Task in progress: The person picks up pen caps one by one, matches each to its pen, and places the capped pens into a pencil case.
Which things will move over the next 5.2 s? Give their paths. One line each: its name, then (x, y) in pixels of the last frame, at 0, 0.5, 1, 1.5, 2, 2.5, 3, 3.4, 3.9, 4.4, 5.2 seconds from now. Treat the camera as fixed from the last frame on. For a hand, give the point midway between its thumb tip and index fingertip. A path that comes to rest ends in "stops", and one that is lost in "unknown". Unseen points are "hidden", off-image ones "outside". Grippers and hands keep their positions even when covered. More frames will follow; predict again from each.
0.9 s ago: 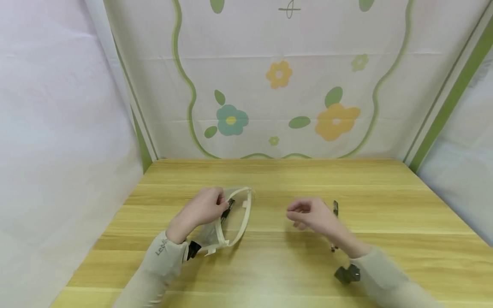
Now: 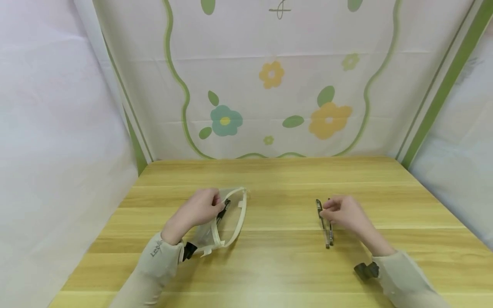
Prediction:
black capped gel pen: (323, 224) (323, 225) (320, 224) (312, 223) (308, 224) (305, 224) (305, 223) (303, 216) (299, 209) (292, 211) (256, 220)
right hand: (324, 212) (322, 216) (318, 218) (308, 220) (305, 225) (302, 224) (303, 223) (302, 215) (298, 208) (292, 209) (254, 220)

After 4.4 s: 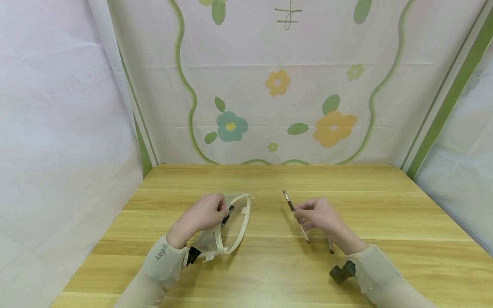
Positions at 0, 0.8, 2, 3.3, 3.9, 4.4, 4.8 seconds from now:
black capped gel pen: (296, 216) (259, 225) (229, 225) hidden hidden hidden hidden
black capped gel pen: (330, 242) (330, 242) (330, 242) (330, 242) (330, 242) (330, 242) (327, 231)
right hand: (296, 215) (258, 225) (231, 222) (306, 210) (332, 219) (331, 220) (328, 222)

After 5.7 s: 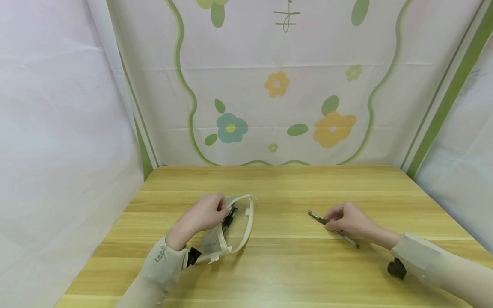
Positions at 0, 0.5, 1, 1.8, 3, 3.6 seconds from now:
black capped gel pen: (334, 228) (330, 226) (313, 221) (257, 223) hidden hidden
right hand: (326, 226) (323, 222) (307, 218) (254, 220) (246, 220) (272, 213)

